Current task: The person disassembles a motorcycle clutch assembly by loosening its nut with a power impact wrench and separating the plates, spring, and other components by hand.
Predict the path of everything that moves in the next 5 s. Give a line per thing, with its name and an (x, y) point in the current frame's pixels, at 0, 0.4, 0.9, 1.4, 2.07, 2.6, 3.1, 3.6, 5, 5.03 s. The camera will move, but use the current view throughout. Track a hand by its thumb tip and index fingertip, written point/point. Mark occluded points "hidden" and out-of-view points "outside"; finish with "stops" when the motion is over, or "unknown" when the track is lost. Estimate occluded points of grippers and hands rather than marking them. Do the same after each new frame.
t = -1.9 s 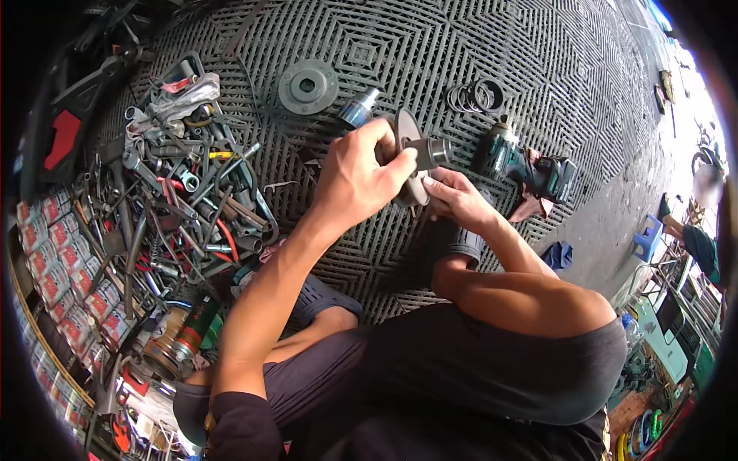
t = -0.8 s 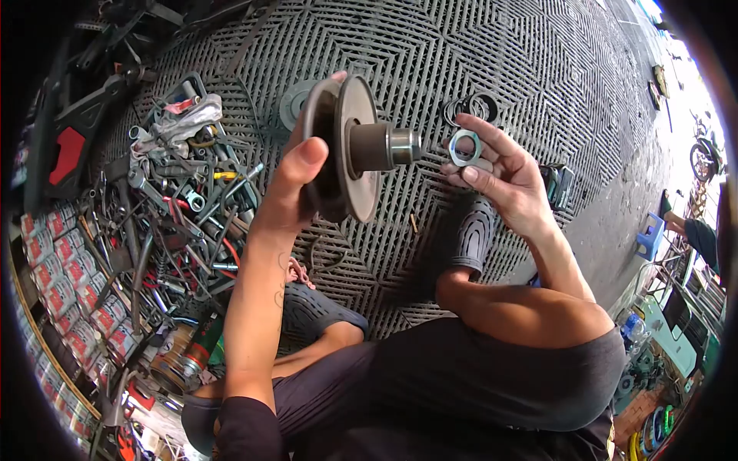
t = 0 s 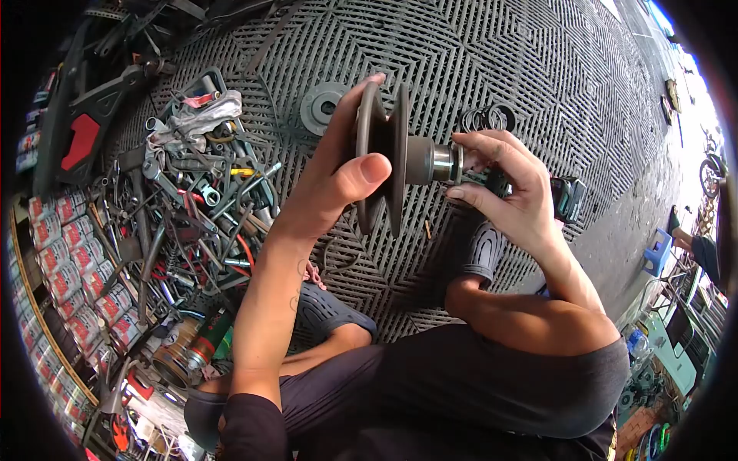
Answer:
steel clutch pulley with threaded shaft: (394, 158) (402, 164) (402, 168) (407, 173) (395, 168) (395, 167) (394, 169) (405, 172) stops
large thin hex nut: (457, 164) (459, 170) (457, 173) (463, 180) (453, 173) (457, 175) (455, 176) (460, 179) (468, 176) (467, 176)
left hand: (377, 159)/(376, 84) (391, 151)/(390, 96) (381, 137)/(396, 115) (389, 140)/(406, 121) (351, 116)/(402, 123) (348, 114)/(403, 122) (346, 117)/(398, 121) (370, 128)/(410, 123) (394, 143)/(404, 111) (392, 142)/(404, 112)
right hand: (455, 196)/(459, 137) (461, 193)/(463, 148) (462, 193)/(465, 157) (459, 202)/(473, 168) (465, 198)/(466, 166) (462, 204)/(469, 157) (460, 205)/(467, 157) (457, 201)/(477, 163) (468, 196)/(476, 153) (469, 195)/(477, 154)

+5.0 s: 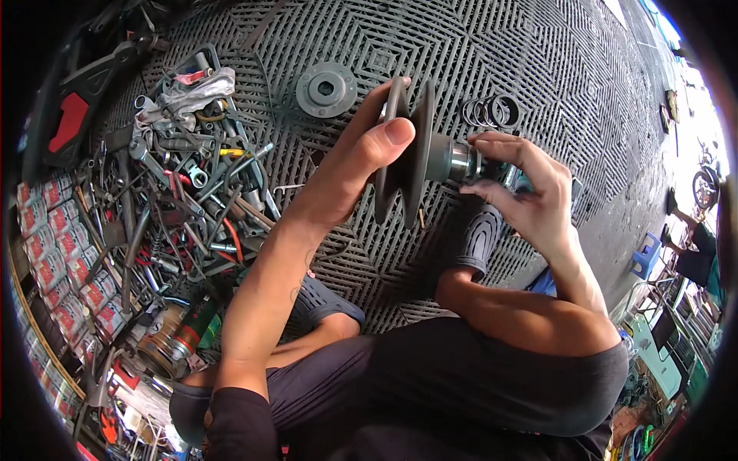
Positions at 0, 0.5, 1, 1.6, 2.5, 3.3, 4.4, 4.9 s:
steel clutch pulley with threaded shaft: (417, 154) (426, 161) (416, 159) (411, 173) stops
large thin hex nut: (474, 164) (480, 172) (475, 168) (467, 180) (467, 172) (466, 176) (462, 180) (460, 180)
left hand: (403, 120)/(412, 93) (408, 123)/(417, 99) (393, 99)/(428, 109) (358, 96)/(433, 127) (357, 101)/(444, 125) (343, 95)/(433, 113) (348, 97)/(440, 118) (349, 98)/(439, 121)
right hand: (475, 184)/(486, 142) (475, 167)/(484, 181) (462, 207)/(484, 160) (464, 206)/(484, 168) (478, 209)/(481, 143) (477, 207)/(473, 149) (458, 211)/(479, 148) (467, 219)/(476, 158)

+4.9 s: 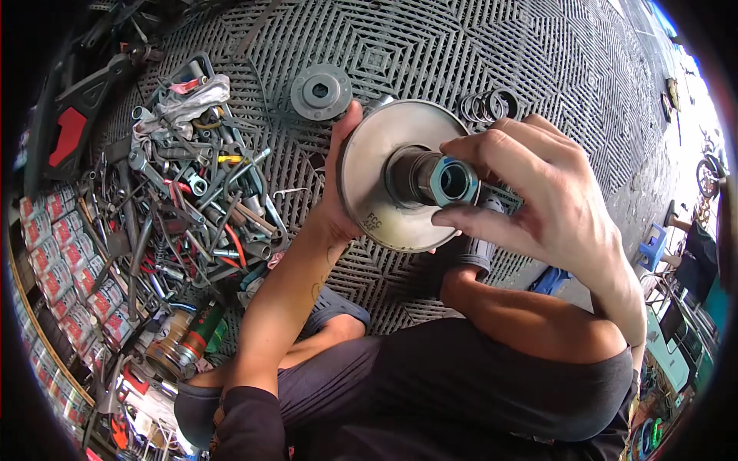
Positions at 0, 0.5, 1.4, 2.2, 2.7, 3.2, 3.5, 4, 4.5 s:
steel clutch pulley with threaded shaft: (404, 175) (406, 153) (432, 162) (433, 164) (439, 167) (438, 167) (435, 166) (433, 166) (441, 171)
large thin hex nut: (453, 182) (480, 162) (499, 170) (497, 176) (499, 178) (498, 178) (497, 177) (493, 177) (498, 184)
left hand: (340, 101)/(433, 120) (334, 77)/(423, 100) (436, 135)/(419, 79) (394, 103)/(430, 95) (413, 127)/(427, 92) (403, 116)/(427, 97) (397, 109)/(422, 93) (396, 107)/(425, 96) (418, 125)/(433, 98)
right hand: (462, 222)/(469, 159) (483, 205)/(489, 139) (491, 191)/(491, 148) (488, 210)/(503, 156) (493, 208)/(504, 157) (501, 199)/(505, 167) (493, 202)/(502, 147) (487, 198)/(498, 152) (496, 190)/(498, 178)

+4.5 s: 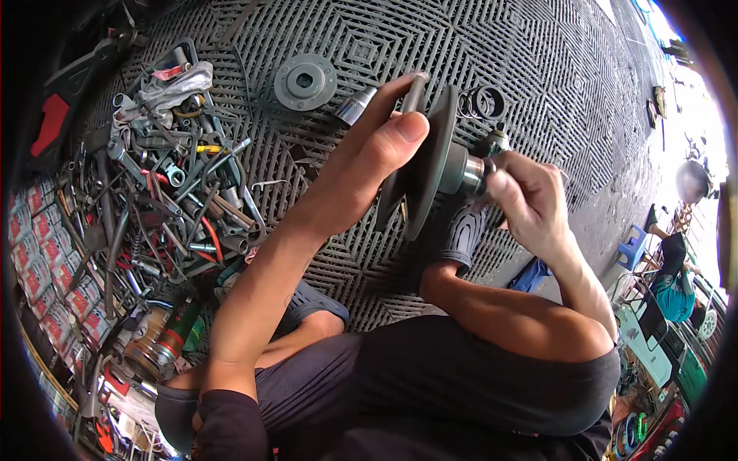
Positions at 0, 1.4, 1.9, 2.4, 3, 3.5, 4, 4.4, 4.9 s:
large thin hex nut: (487, 177) (482, 180) (474, 177) (452, 170) (442, 162) stops
round gray clutch shoe plate: (304, 81) (304, 81) (304, 81) (304, 81) (304, 82) (380, 97) (438, 135) stops
left hand: (412, 113)/(423, 89) (408, 113)/(431, 109) (400, 123)/(438, 137) (396, 144)/(404, 167) (309, 104)/(297, 80) (290, 56)/(378, 50) (374, 91)/(440, 86) (377, 99)/(439, 94) (383, 95)/(445, 93)
right hand: (484, 184)/(485, 172) (493, 166)/(487, 180) (463, 194)/(474, 195) (441, 186)/(464, 176) (448, 175)/(455, 141) (475, 130)/(484, 94) (482, 120)/(499, 95) (478, 121)/(491, 99) (482, 121)/(497, 103)

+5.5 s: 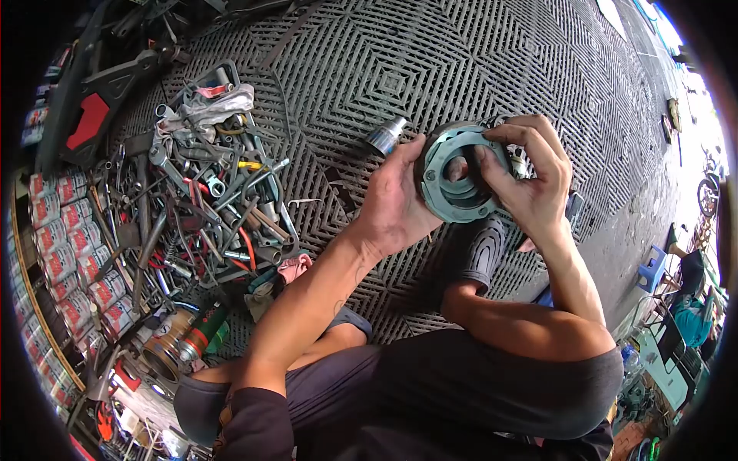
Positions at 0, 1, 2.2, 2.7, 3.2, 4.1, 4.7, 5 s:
round gray clutch shoe plate: (462, 172) (458, 176) (447, 169) (554, 167) (467, 277) (443, 280) stops
left hand: (419, 133)/(468, 132) (420, 137)/(465, 140) (411, 137)/(453, 135) (533, 123)/(563, 148) (482, 268)/(472, 272) (366, 184)/(341, 157) (127, 204)/(126, 198) (132, 221)/(129, 221)
right hand: (492, 151)/(500, 132) (485, 156)/(488, 137) (490, 137)/(483, 123) (563, 270)/(558, 260) (489, 301)/(497, 296) (531, 249)/(535, 252) (525, 277)/(524, 269) (499, 268)/(497, 260)

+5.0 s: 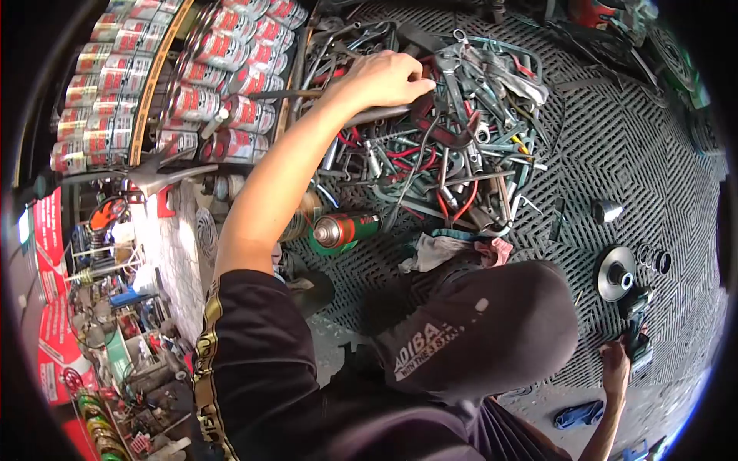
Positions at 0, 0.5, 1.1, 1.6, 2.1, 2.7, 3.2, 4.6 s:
left hand: (426, 82)/(408, 78) (397, 185)/(393, 181) (391, 184)/(381, 179) (402, 174)/(395, 171) (408, 183)/(405, 175) (400, 184)/(397, 174) (404, 183)/(400, 178) (583, 329)/(587, 309)
right hand: (607, 352)/(608, 347) (595, 361)/(595, 354) (589, 362)/(590, 356) (582, 360)/(584, 352) (580, 361)/(581, 355) (582, 363)/(582, 359) (581, 364)/(581, 359) (605, 367)/(610, 370)

